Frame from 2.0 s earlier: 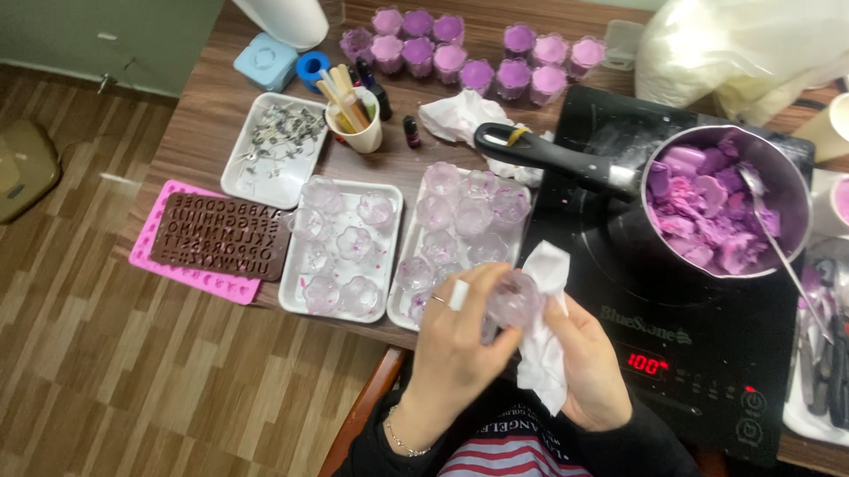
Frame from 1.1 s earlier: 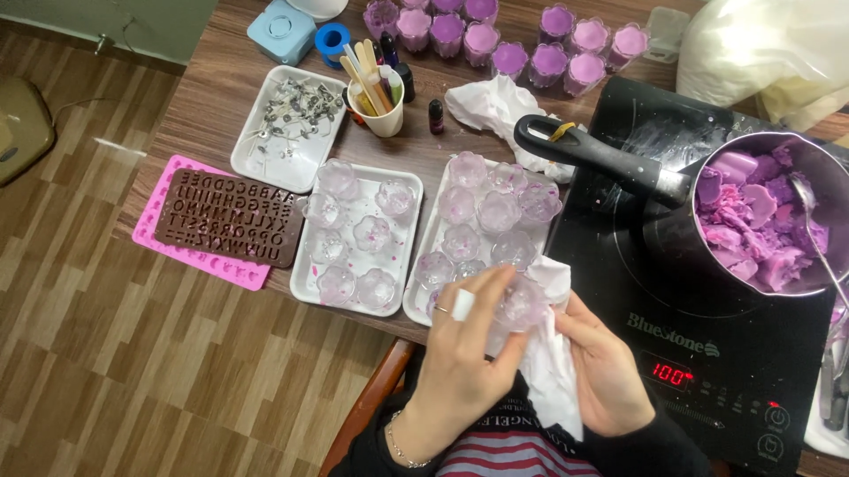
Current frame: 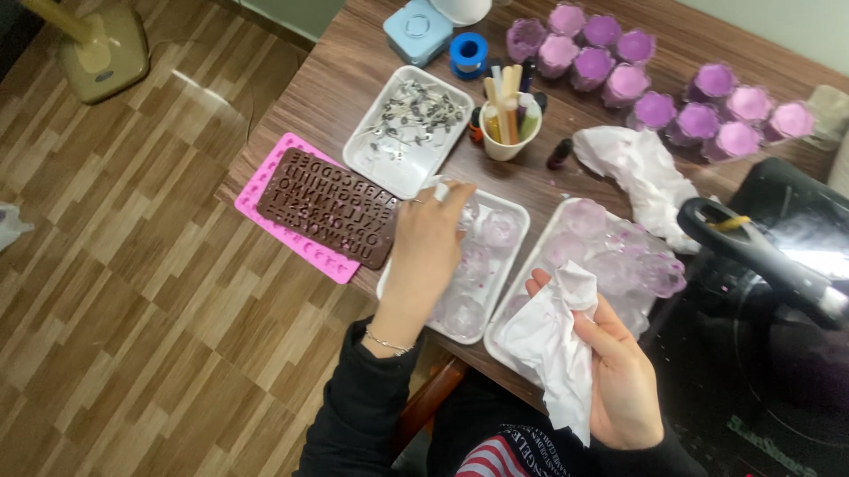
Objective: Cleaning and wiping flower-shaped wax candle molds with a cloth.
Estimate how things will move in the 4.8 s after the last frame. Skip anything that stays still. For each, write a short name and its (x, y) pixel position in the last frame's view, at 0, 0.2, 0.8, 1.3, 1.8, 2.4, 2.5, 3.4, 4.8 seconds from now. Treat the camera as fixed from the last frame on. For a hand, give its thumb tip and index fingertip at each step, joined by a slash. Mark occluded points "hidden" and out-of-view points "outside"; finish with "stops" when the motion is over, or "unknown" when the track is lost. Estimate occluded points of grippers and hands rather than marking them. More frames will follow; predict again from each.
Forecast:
white wiping cloth: (554, 342) (534, 323) (514, 295) (592, 306) (666, 344) (694, 358) (694, 360) (702, 359) (646, 341)
pale pink flower-shaped mold: (613, 272) (613, 272) (613, 272) (613, 272) (613, 272) hidden hidden (615, 239) (634, 185)
left hand: (458, 227)/(467, 183) (456, 227)/(468, 183) (463, 238)/(470, 195) (459, 271)/(460, 241) (551, 334)/(552, 288) (631, 305)/(641, 243) (629, 302)/(652, 237) (600, 276)/(613, 241) (570, 228)/(580, 204)
right hand: (578, 314)/(555, 275) (555, 297)/(536, 259) (534, 269)/(520, 233) (617, 289)/(617, 236) (703, 333)/(699, 278) (738, 351)/(729, 302) (739, 352)/(728, 303) (747, 353)/(736, 302) (681, 323)/(666, 281)

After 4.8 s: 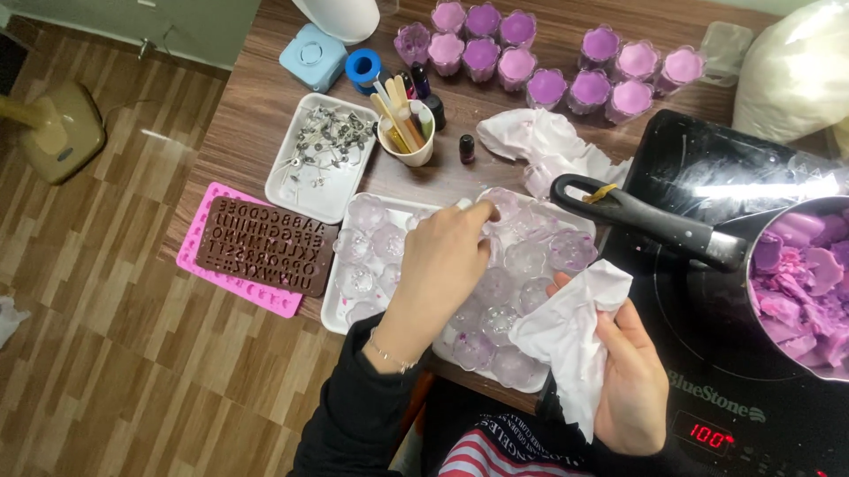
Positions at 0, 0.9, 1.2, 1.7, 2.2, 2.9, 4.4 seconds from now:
white wiping cloth: (573, 338) (540, 332) (527, 322) (518, 306) (520, 303) (527, 296) (562, 319)
clear flower-shaped mold: (491, 228) (445, 260) (439, 225) (449, 194) (458, 191) (449, 195) (449, 195)
pale pink flower-shaped mold: (541, 180) (541, 180) (541, 180) (541, 180) (541, 180) (544, 173) (518, 297)
left hand: (481, 239)/(486, 214) (437, 243)/(434, 239) (430, 206)/(423, 200) (441, 184)/(433, 177) (446, 183)/(437, 179) (529, 186)/(522, 173) (512, 312)/(496, 261)
right hand: (600, 316)/(586, 272) (563, 308)/(551, 270) (549, 300)/(537, 262) (543, 281)/(529, 250) (545, 279)/(531, 248) (552, 268)/(539, 232) (592, 305)/(578, 261)

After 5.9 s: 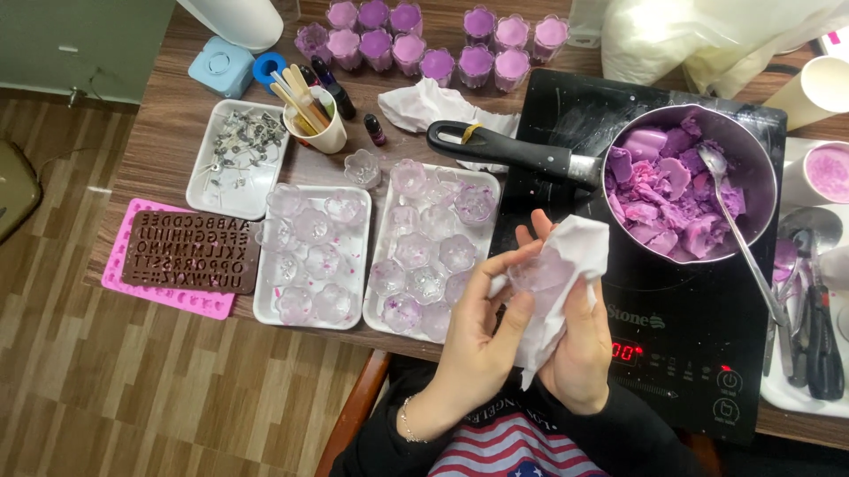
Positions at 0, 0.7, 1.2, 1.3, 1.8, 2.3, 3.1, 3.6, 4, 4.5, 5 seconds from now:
white wiping cloth: (564, 278) (566, 281) (573, 286) (569, 286) (558, 291) (558, 303) (545, 315) (573, 301) (584, 282) (586, 294) (524, 319)
pale pink flower-shaped mold: (537, 276) (533, 284) (536, 289) (528, 287) (514, 289) (524, 293) (515, 292) (527, 295) (542, 298) (546, 308) (508, 283)
left hand: (532, 298)/(529, 253) (546, 320)/(527, 253) (530, 319)/(518, 263) (514, 303)/(513, 255) (514, 310)/(508, 254) (527, 323)/(512, 263) (522, 313)/(512, 260) (513, 308)/(516, 255) (545, 331)/(522, 257) (548, 351)/(534, 272) (509, 311)/(500, 250)
right hand: (583, 279)/(562, 226) (578, 287)/(566, 234) (588, 298)/(574, 243) (577, 293)/(567, 245) (557, 302)/(555, 247) (551, 315)/(553, 252) (546, 335)/(553, 253) (574, 313)/(565, 252) (592, 298)/(569, 235) (596, 303)/(561, 240) (543, 278)/(511, 260)

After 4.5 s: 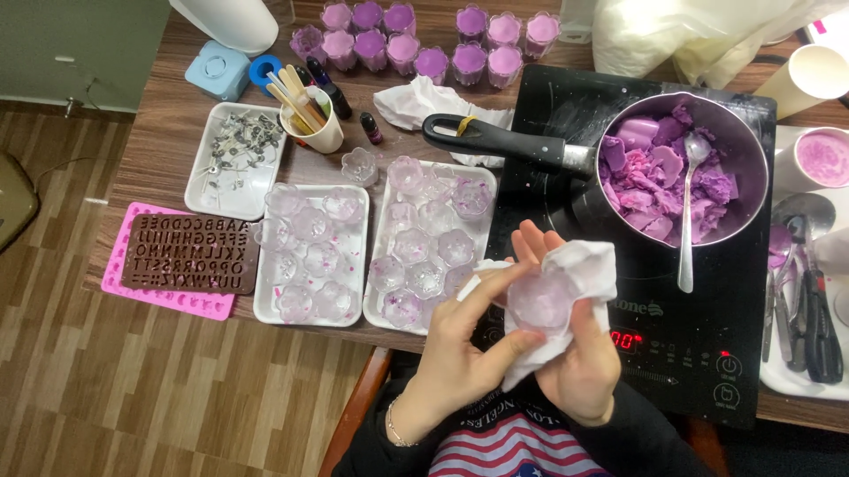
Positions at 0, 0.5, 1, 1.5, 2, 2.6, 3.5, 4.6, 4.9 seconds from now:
white wiping cloth: (578, 285) (520, 314) (476, 299) (460, 266) (457, 259) (462, 256) (490, 254) (520, 243) (472, 238)
pale pink flower-shaped mold: (540, 299) (507, 276) (396, 260) (357, 244) (359, 238) (354, 236) hidden (351, 231) (351, 231)
purple-stained flower-shaped mold: (472, 199) (472, 199) (472, 199) (472, 199) (472, 199) (472, 199) (472, 199) (475, 186) (415, 190)
left hand: (543, 341)/(527, 264) (504, 304)/(493, 242) (399, 278)/(365, 229) (357, 251)/(332, 211) (348, 250)/(335, 207) (353, 245)/(339, 204) (381, 206)/(389, 201) (481, 203)/(463, 162) (427, 205)/(401, 162)
right hand: (589, 293)/(554, 233) (537, 272)/(506, 257) (490, 272)/(464, 245) (473, 241)/(452, 225) (473, 235)/(455, 220) (481, 233)/(465, 215) (509, 235)/(489, 214) (547, 227)/(531, 200) (491, 218)/(470, 198)

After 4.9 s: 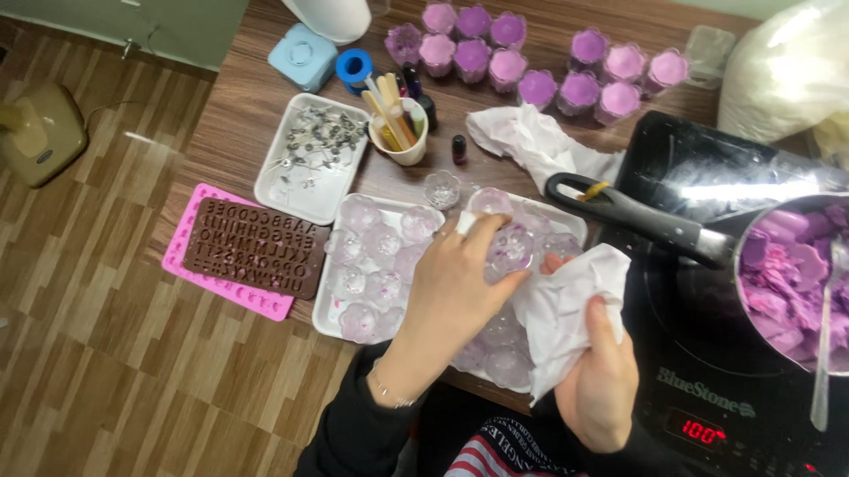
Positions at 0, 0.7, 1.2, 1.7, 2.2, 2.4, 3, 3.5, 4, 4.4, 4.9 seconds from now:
white wiping cloth: (568, 313) (509, 273) (494, 265) (507, 277) (475, 334) (506, 334) (591, 327) (627, 319) (631, 355) (640, 367) (649, 372)
purple-stained flower-shaped mold: (509, 248) (401, 181) (413, 180) (404, 180) stops
left hand: (526, 272)/(502, 218) (405, 197)/(384, 162) (421, 198)/(395, 174) (437, 215)/(409, 173) (467, 272)/(472, 243) (494, 243)/(515, 223) (531, 242)/(529, 230) (511, 365)/(512, 325) (505, 393)/(516, 340) (533, 376)/(531, 330) (536, 378)/(546, 322)
right hand: (597, 299)/(567, 263) (525, 264)/(509, 242) (514, 253)/(495, 237) (525, 269)/(518, 240) (485, 375)/(450, 350) (516, 366)/(493, 337) (598, 346)/(589, 317) (658, 325)/(674, 284) (668, 368)/(684, 325) (676, 380)/(689, 344) (687, 387)/(710, 345)

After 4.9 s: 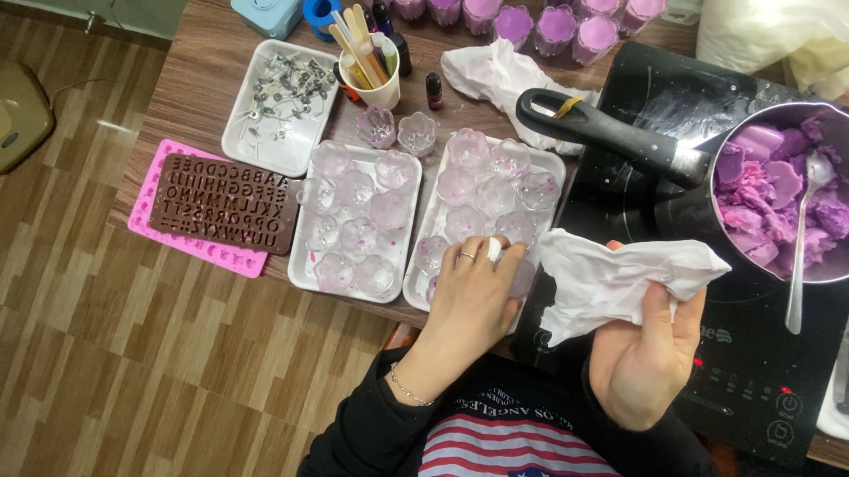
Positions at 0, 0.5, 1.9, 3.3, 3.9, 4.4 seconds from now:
white wiping cloth: (620, 278) (623, 275) (604, 268) (571, 300) (610, 294) (593, 297)
pale pink flower-shaped mold: (521, 277) (521, 277) (521, 277) (532, 271) (579, 291) hidden
left hand: (513, 302)/(520, 242) (479, 271)/(469, 225) (464, 245)/(423, 200) (547, 312)/(488, 225) (597, 337)/(552, 261) (567, 312)/(574, 277)
right hand: (656, 288)/(678, 245) (659, 286)/(674, 248) (639, 279)/(662, 235) (617, 316)/(577, 255) (656, 326)/(620, 248) (645, 340)/(617, 254)

